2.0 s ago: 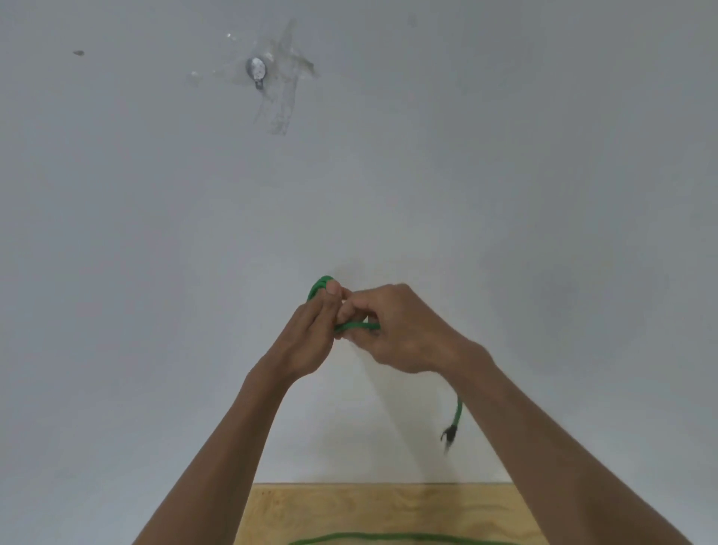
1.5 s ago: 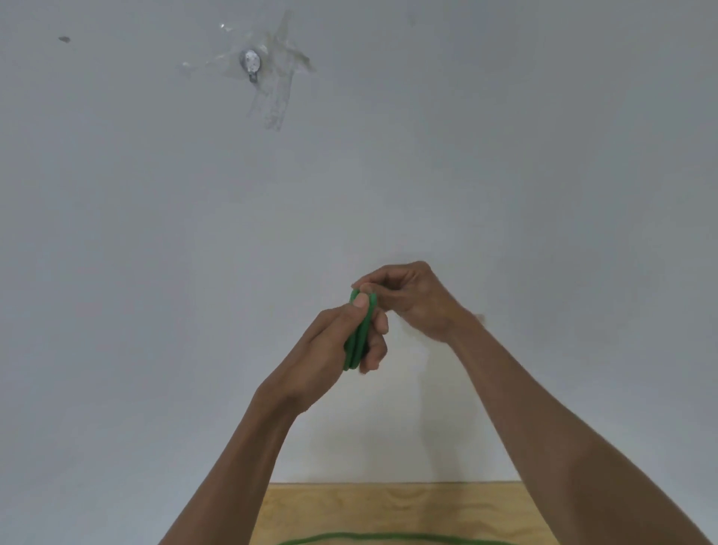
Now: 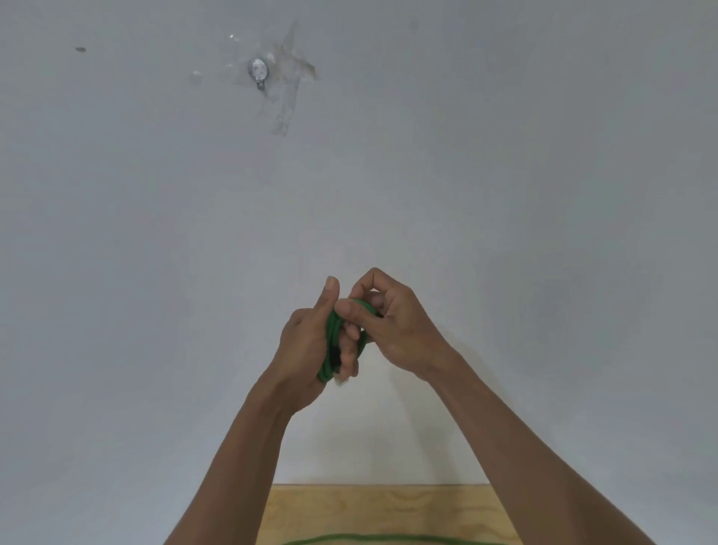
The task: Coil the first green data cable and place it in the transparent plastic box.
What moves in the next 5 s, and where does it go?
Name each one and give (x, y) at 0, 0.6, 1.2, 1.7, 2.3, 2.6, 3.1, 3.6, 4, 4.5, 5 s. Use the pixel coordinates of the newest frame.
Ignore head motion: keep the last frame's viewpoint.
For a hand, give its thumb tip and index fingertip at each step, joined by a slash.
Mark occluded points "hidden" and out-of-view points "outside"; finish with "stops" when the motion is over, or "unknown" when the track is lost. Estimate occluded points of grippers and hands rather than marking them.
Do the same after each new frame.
green data cable: (340, 335) (333, 338) (321, 332) (330, 335) (333, 345) (336, 339) (332, 343) (325, 345) (328, 346) (327, 359) (312, 414)
left hand: (334, 277)/(354, 340) (306, 283)/(303, 338) (288, 301)/(300, 334) (302, 297)/(303, 333) (330, 295)/(328, 341) (349, 304)/(348, 328) (343, 319)/(344, 323) (330, 324)/(334, 328) (313, 308)/(329, 340) (311, 322)/(330, 348) (294, 375)/(315, 396)
right hand: (339, 303)/(355, 308) (334, 309)/(335, 310) (320, 335)/(327, 329) (322, 338)/(327, 322) (321, 341)/(333, 335) (338, 328)/(345, 318) (339, 332)/(345, 329) (337, 332)/(334, 329) (333, 330)/(335, 308) (331, 342)/(335, 326) (319, 394)/(324, 376)

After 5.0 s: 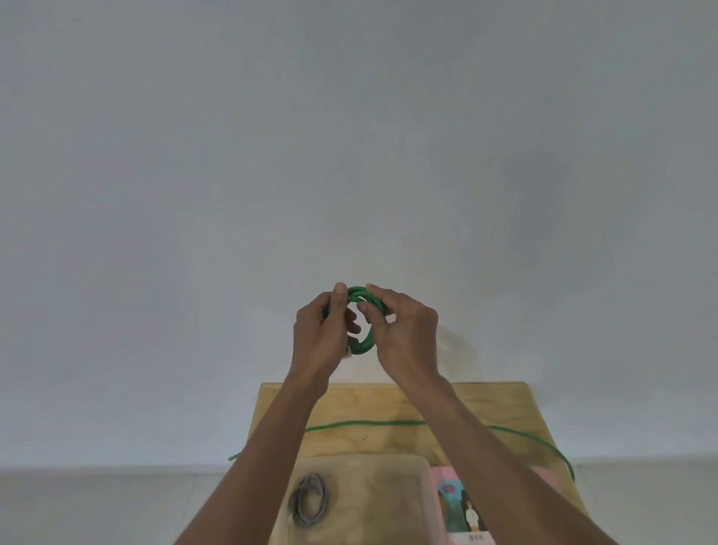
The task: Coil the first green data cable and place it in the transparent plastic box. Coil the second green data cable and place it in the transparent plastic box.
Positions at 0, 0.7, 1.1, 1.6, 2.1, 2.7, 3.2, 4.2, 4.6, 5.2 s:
green data cable: (358, 319) (353, 435) (360, 502) (352, 503) (349, 503) (351, 507) (350, 508) (354, 503) stops
green data cable: (409, 423) (409, 423) (409, 423) (409, 423) (409, 423) (409, 423) (409, 423) (400, 425) (392, 420) (356, 300)
left hand: (340, 281)/(360, 303) (313, 411)/(310, 402) (313, 505)/(299, 467) (314, 513)/(302, 470) (314, 514)/(303, 471) (313, 513)/(301, 471) (311, 512)/(301, 471) (299, 438)/(301, 426) (298, 431)/(301, 432) (279, 332)/(275, 356)
right hand: (364, 301)/(367, 284) (363, 421)/(367, 412) (370, 486)/(374, 478) (364, 487)/(367, 482) (365, 492)/(369, 477) (368, 495)/(372, 478) (367, 496)/(372, 479) (371, 429)/(367, 410) (370, 420)/(363, 418) (362, 304)/(361, 302)

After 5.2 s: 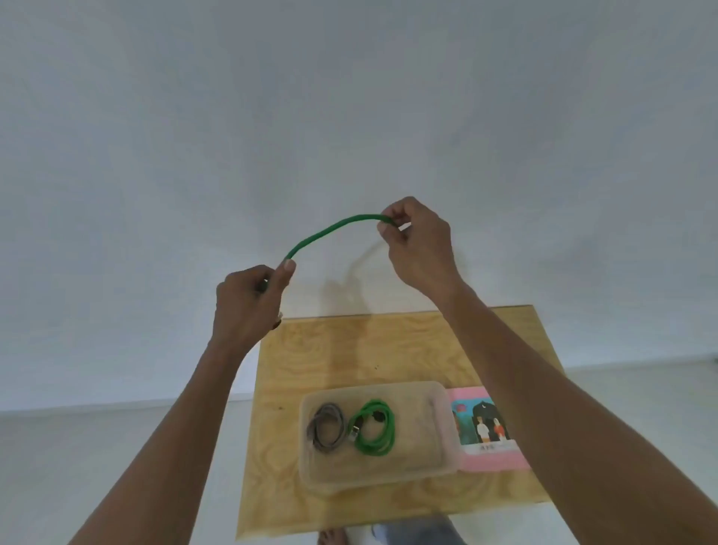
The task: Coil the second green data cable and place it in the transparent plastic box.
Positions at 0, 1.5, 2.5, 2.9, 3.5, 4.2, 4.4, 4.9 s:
green data cable: (376, 217) (465, 219) (497, 165) (536, 38) (546, 109) (495, 81) (497, 112) (513, 88)
left hand: (288, 258)/(284, 286) (387, 150)/(426, 173) outside outside/(477, 104) outside/(651, 21) (503, 25)/(500, 111) (536, 2)/(551, 111) outside/(610, 23)
right hand: (385, 221)/(384, 218) (446, 151)/(443, 127) (436, 108)/(416, 110) (487, 58)/(506, 34) (558, 54)/(552, 75) (521, 72)/(534, 42) (532, 50)/(547, 10) (482, 131)/(488, 154)

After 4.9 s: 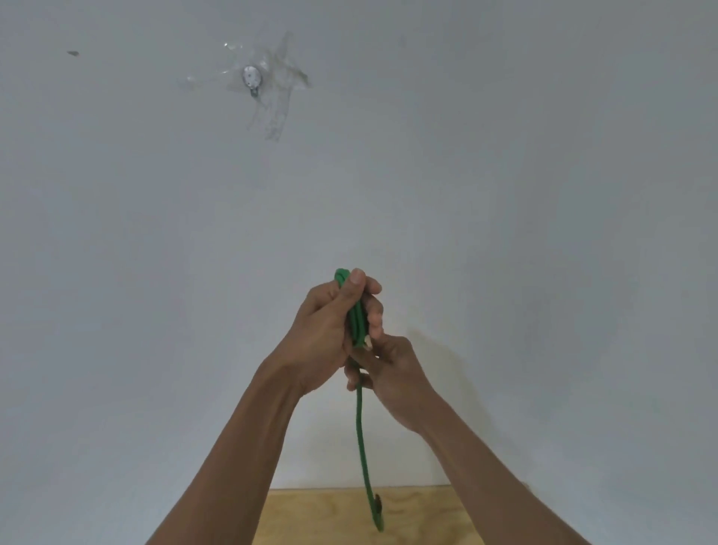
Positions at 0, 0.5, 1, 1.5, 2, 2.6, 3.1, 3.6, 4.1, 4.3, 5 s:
green data cable: (356, 320) (321, 303) (326, 337) (356, 350) (329, 311) (337, 368) (346, 372) (328, 352) (322, 352) (327, 354) (336, 366)
left hand: (360, 271)/(381, 297) (311, 261)/(339, 276) (338, 305)/(345, 353) (358, 297)/(376, 350) (338, 284)/(352, 307) (327, 302)/(351, 371) (334, 299)/(349, 369) (306, 303)/(312, 349) (300, 305)/(319, 345) (303, 308)/(308, 353) (318, 317)/(327, 360)
right hand: (347, 342)/(342, 360) (337, 364)/(330, 358) (336, 349)/(338, 336) (351, 312)/(351, 319) (344, 376)/(329, 352) (342, 350)/(353, 342) (339, 345)/(357, 341) (341, 343)/(335, 331) (316, 346)/(336, 342) (315, 348)/(324, 338) (320, 358)/(337, 364)

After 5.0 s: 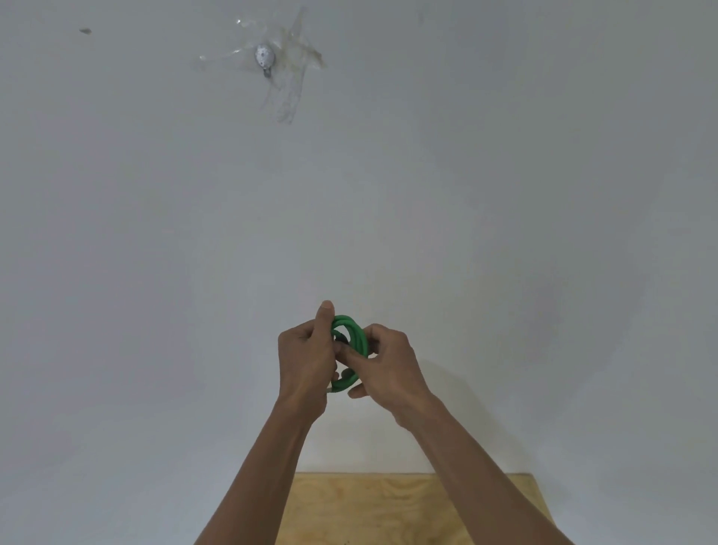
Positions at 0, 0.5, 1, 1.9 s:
green data cable: (347, 352) (356, 348) (356, 355) (366, 347)
left hand: (329, 303)/(338, 345) (353, 299)/(354, 333) (352, 311)/(348, 344) (357, 322)/(364, 334)
right hand: (330, 344)/(347, 350) (355, 332)/(362, 330) (353, 335)/(353, 325) (373, 333)/(373, 316)

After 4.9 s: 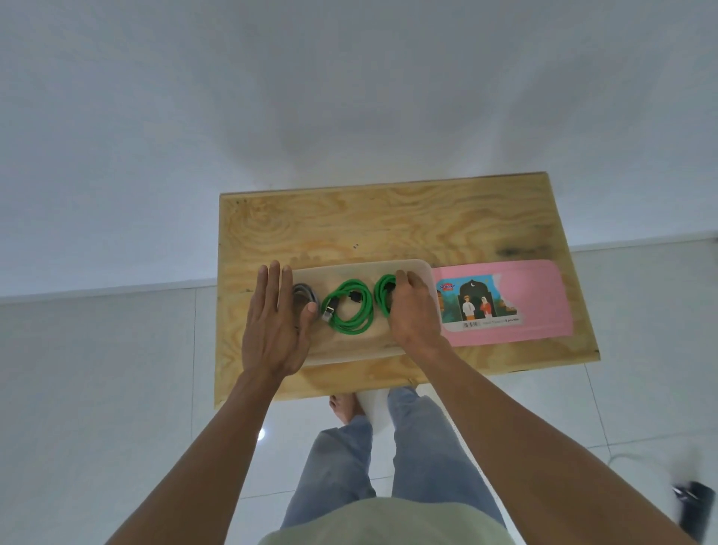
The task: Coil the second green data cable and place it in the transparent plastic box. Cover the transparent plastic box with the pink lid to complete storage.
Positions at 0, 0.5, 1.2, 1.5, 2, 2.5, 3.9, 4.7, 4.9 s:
pink lid with picture sticker: (500, 302) (500, 302) (500, 302) (509, 298) (507, 295) (536, 270) (353, 312) stops
left hand: (309, 302)/(281, 270) (304, 296)/(277, 265) (508, 280)/(482, 249) (494, 299)/(455, 273) (496, 305)/(453, 276) (534, 271)/(472, 234) (341, 313)/(284, 278) (339, 314)/(292, 288) (342, 311)/(298, 288)
right hand: (403, 300)/(405, 268) (438, 264)/(432, 242) (578, 284)/(572, 264) (570, 299)/(572, 274) (552, 303)/(564, 276) (571, 271)/(596, 243) (391, 310)/(421, 275) (389, 311)/(418, 280) (391, 307)/(417, 281)

